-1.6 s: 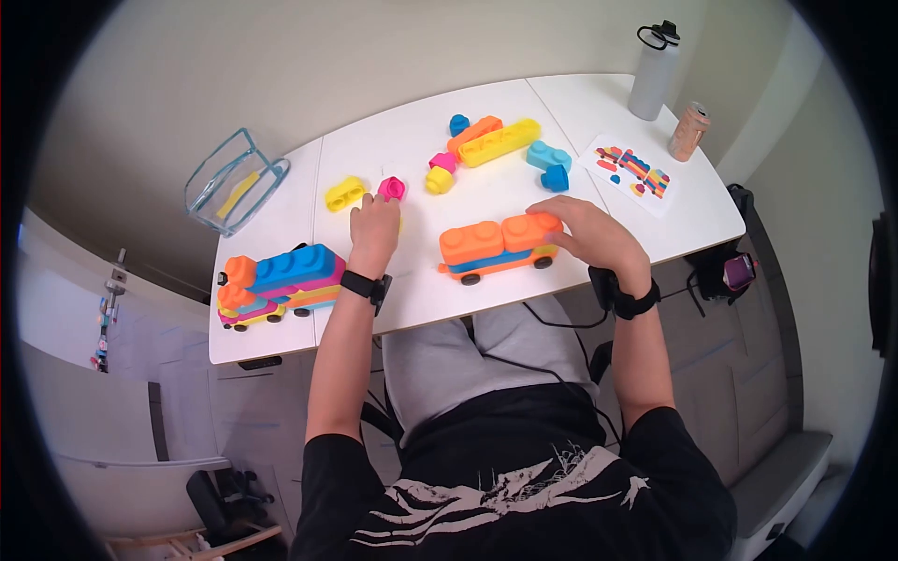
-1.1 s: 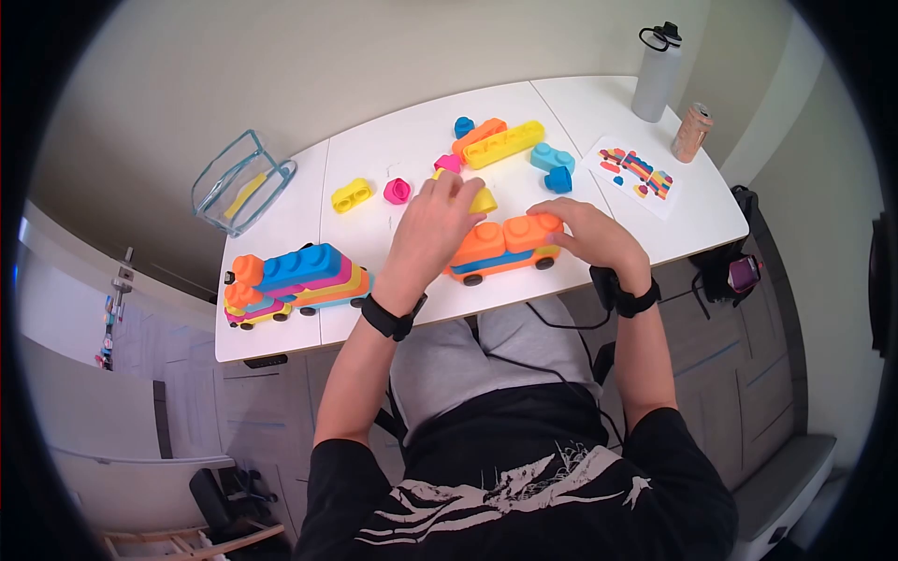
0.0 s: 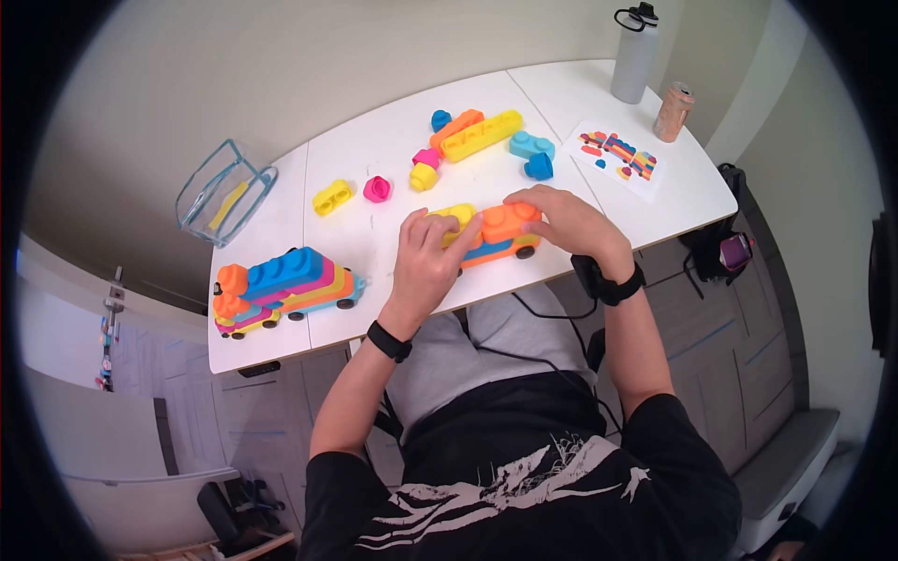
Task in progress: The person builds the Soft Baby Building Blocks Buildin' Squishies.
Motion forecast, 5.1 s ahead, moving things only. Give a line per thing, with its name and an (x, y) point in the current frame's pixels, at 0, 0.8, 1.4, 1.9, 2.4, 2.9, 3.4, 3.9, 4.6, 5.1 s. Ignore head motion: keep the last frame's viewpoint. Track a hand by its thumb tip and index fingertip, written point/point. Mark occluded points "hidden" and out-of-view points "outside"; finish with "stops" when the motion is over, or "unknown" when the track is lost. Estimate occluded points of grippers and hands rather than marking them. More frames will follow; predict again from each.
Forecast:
yellow two-stud block: (450, 220) (377, 242) stops
yellow single-stud block: (424, 177) (428, 173) (505, 205) (492, 212) (434, 228) stops
blue single-stud block: (539, 167) (539, 167) (539, 167) (539, 167) (533, 169) (535, 178) (476, 200) (468, 209) (458, 222) (469, 227)
left hand: (464, 242)/(480, 213) (429, 181)/(410, 158) (498, 219)/(511, 183) (487, 231)/(492, 194) (450, 240)/(447, 197) (404, 257)/(401, 219) (397, 263)/(389, 220) (398, 264)/(391, 219) (393, 265)/(382, 221) (386, 264)/(373, 225)
right hand: (526, 225)/(511, 199) (541, 220)/(525, 194) (525, 226)/(512, 197) (520, 228)/(507, 200) (533, 181)/(527, 155) (542, 180)/(540, 160) (493, 204)/(494, 173) (500, 212)/(500, 184) (488, 212)/(487, 185) (475, 154)/(466, 134)

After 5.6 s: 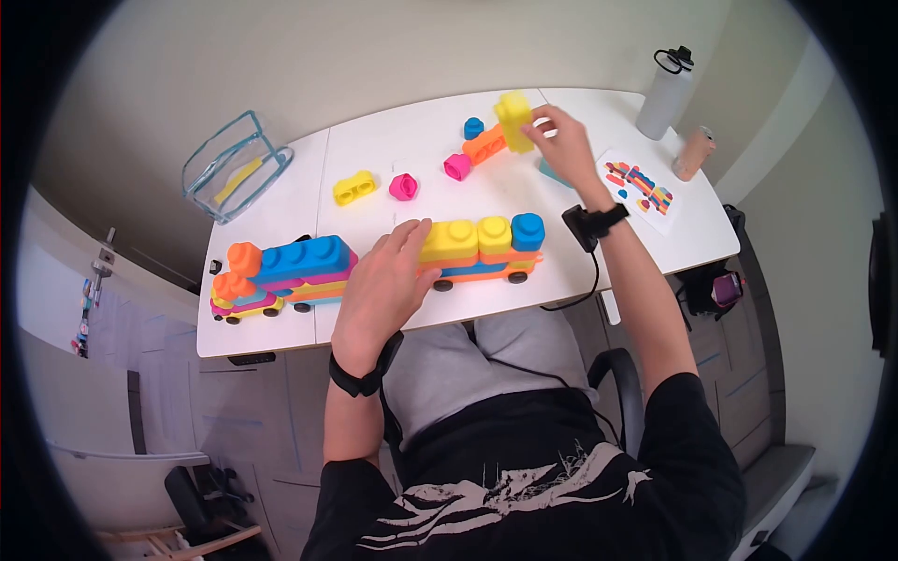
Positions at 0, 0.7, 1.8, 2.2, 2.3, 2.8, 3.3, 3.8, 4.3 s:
long yellow four-stud block: (515, 122) (522, 193) (526, 220) (530, 220) (520, 220) stops
light blue two-stud block: (549, 170) (549, 170) (549, 170) (549, 170) (549, 170) (557, 167) (553, 167) (546, 142) (523, 198)
left hand: (434, 268)/(425, 218) (453, 232)/(440, 186) (465, 235)/(462, 190) (456, 240)/(455, 187) (450, 241)/(449, 187) (432, 242)/(432, 192) (431, 245)/(429, 193) (443, 246)/(445, 189) (466, 242)/(466, 182)
right hand: (525, 130)/(528, 119) (563, 197)/(567, 154) (556, 230)/(555, 189) (559, 212)/(549, 187) (561, 210)/(550, 180) (560, 167)/(570, 145) (559, 177)/(563, 155) (550, 161)/(555, 134) (535, 210)/(527, 179)

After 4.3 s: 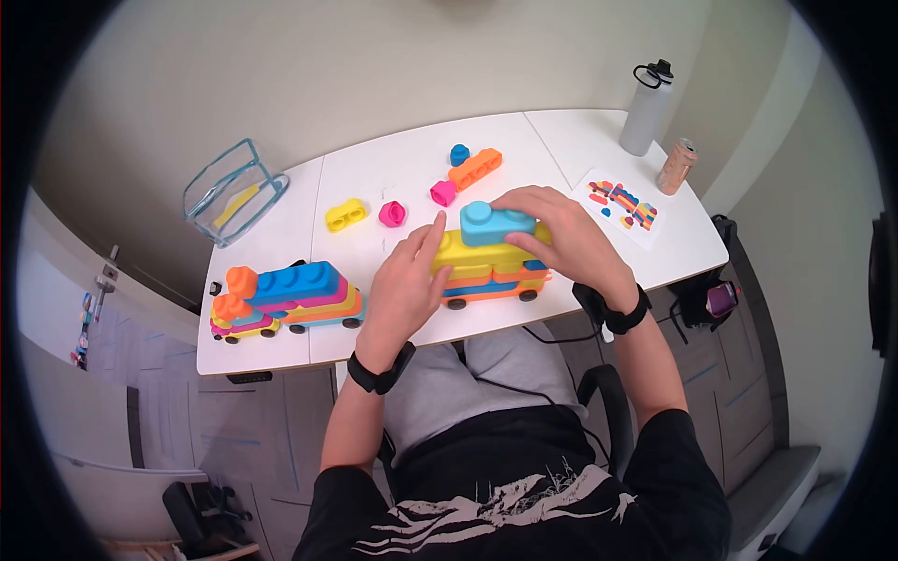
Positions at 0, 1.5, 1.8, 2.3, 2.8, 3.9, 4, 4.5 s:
light blue two-stud block: (497, 223) (515, 227) stops
pink single-stud block: (393, 213) (415, 165) (544, 223) (577, 200) (566, 221) (515, 225) stops
multicolored block train engine with blue-topped car: (283, 299) (283, 299) (283, 299) (283, 299) (283, 299) (280, 305) (287, 302) (303, 296)
left hand: (446, 266)/(444, 209) (436, 183)/(412, 163) (546, 254)/(514, 195) (501, 250)/(495, 191) (493, 259)/(496, 197) (341, 290)/(343, 261) (346, 287)/(347, 257) (370, 286)/(376, 251)
right hand: (508, 234)/(499, 205) (559, 234)/(567, 169) (555, 240)/(556, 184) (570, 208)/(579, 175) (559, 232)/(557, 199) (514, 243)/(504, 200) stops

